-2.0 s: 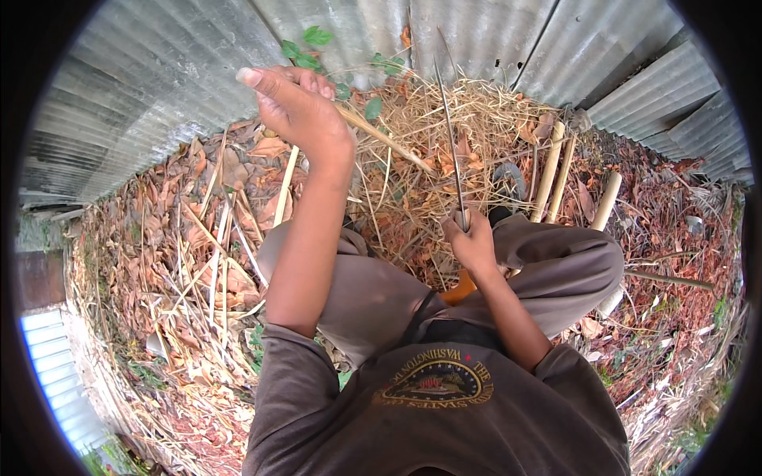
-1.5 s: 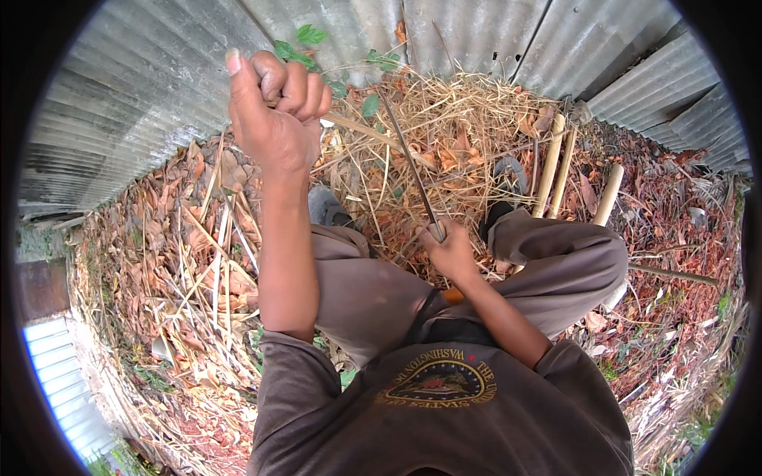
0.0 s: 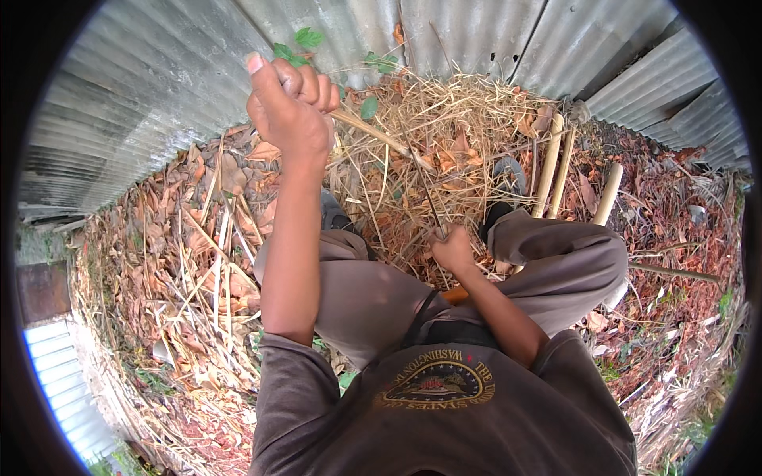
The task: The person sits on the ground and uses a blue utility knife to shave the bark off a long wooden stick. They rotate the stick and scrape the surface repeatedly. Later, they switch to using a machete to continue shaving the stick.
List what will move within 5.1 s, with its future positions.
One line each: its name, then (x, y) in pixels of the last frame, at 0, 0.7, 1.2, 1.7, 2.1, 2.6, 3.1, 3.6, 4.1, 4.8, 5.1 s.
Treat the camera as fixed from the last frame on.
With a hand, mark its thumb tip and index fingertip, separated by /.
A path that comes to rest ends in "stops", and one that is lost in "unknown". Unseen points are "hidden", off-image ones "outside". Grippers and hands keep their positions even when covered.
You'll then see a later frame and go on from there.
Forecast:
long wooden stick: (358, 124) (360, 121) (359, 122) (363, 121) (364, 123) (364, 127) (342, 130) (343, 131) (393, 160) (375, 153) (366, 158)
machete: (426, 190) (442, 123) (460, 109) (438, 114) (422, 169) (396, 139) (335, 145) (395, 178) (367, 163) (398, 185) (388, 175)
left hand: (254, 54)/(290, 96) (261, 44)/(298, 86) (256, 45)/(294, 85) (266, 43)/(300, 88) (263, 47)/(296, 95) (261, 58)/(287, 109) (223, 82)/(248, 120) (229, 85)/(251, 127) (300, 151)/(310, 204) (273, 130)/(292, 181) (263, 134)/(286, 181)
right hand: (430, 231)/(433, 233) (431, 215)/(432, 213) (418, 197)/(420, 192) (428, 204)/(427, 201) (427, 223)/(427, 224) (400, 203)/(400, 205) (361, 196)/(365, 198) (409, 226)/(412, 226) (418, 227)/(418, 227) (437, 239)/(439, 213) (425, 243)/(425, 218)

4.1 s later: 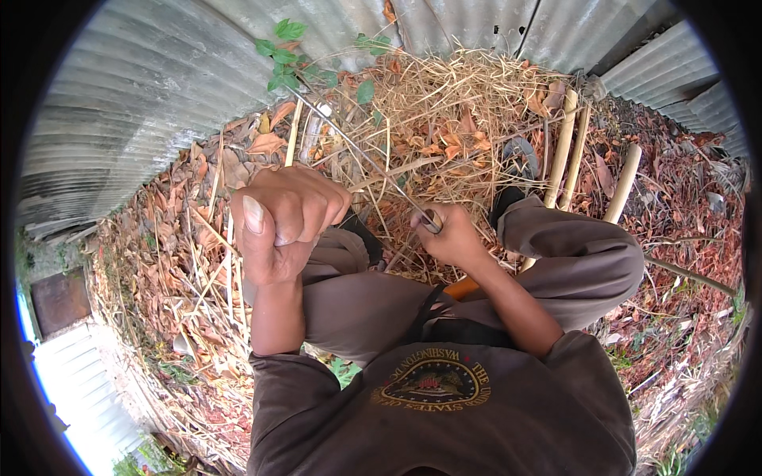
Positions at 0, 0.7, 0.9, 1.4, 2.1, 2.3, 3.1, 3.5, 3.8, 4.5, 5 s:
long wooden stick: (361, 184) (344, 173) (337, 178) (332, 170) (333, 167) (332, 161) (322, 158) (301, 150) (227, 200) (227, 196) (243, 204)
machete: (363, 156) (399, 177) (386, 168) (392, 169) (416, 174) (420, 188) (436, 184) (429, 187) (438, 170) (408, 174) (297, 176)
left hand: (243, 201)/(277, 240) (223, 168)/(258, 212) (218, 170)/(254, 211) (211, 154)/(246, 195) (209, 146)/(241, 186) (206, 141)/(237, 179) (200, 130)/(231, 170) (176, 129)/(203, 155) (82, 228)/(103, 233) (94, 172)/(127, 192) (130, 164)/(168, 204)
right hand: (420, 223)/(420, 222) (442, 234)/(444, 206) (428, 239)/(428, 212) (431, 238)/(432, 215) (436, 235)/(440, 218) (434, 236)/(435, 223) (436, 228)/(436, 223) (442, 233)/(451, 209) (444, 239)/(448, 211) (431, 261)/(429, 235) (346, 283)/(335, 258)

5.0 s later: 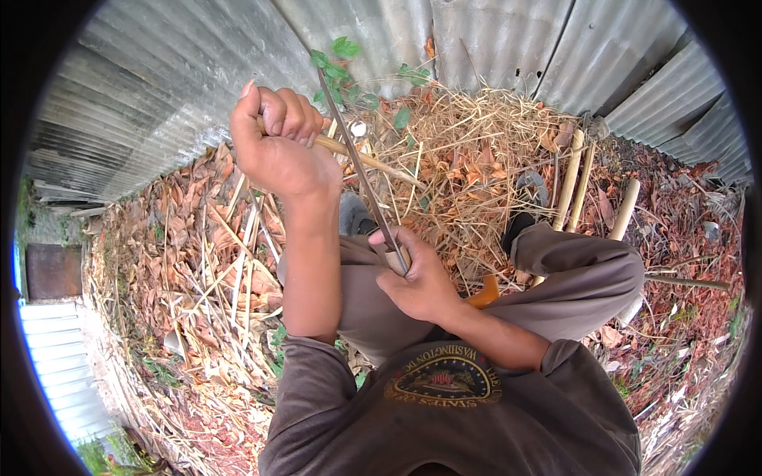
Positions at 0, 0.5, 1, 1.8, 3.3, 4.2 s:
machete: (357, 164) (376, 169) (355, 165) (389, 188) (348, 183) (407, 207)
left hand: (249, 87)/(273, 132) (231, 114)/(255, 153) (234, 111)/(253, 150) (244, 99)/(267, 140) unknown
right hand: (387, 267)/(380, 243) (382, 247)/(384, 236) (385, 238)/(387, 225) (402, 237)/(411, 246) (391, 263)/(411, 275) (418, 254)/(426, 262)

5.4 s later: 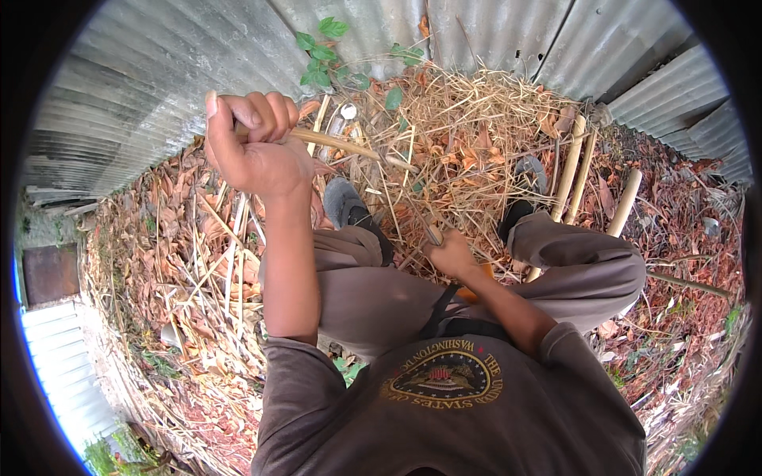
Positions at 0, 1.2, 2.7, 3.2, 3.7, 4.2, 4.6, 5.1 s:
long wooden stick: (330, 140) (334, 135) (325, 159) (338, 157) (335, 152) (343, 154) (329, 161) (329, 156)
machete: (408, 196) (440, 123) (417, 101) (361, 168) (402, 187) (415, 178) (426, 198) (442, 219)
left hand: (207, 94)/(247, 115) (243, 55)/(273, 92) (229, 136)/(247, 176) (245, 173)/(257, 198) (240, 171)/(250, 196) (245, 164)/(252, 189) (239, 163)/(246, 188) (236, 157)/(245, 179)
right hand: (427, 246)/(435, 254) (428, 237)/(438, 250) (422, 217)/(438, 229) (412, 255)/(417, 259) (411, 224)/(418, 230) (423, 215)/(430, 220) (431, 230)/(436, 234) (445, 245)/(450, 251)

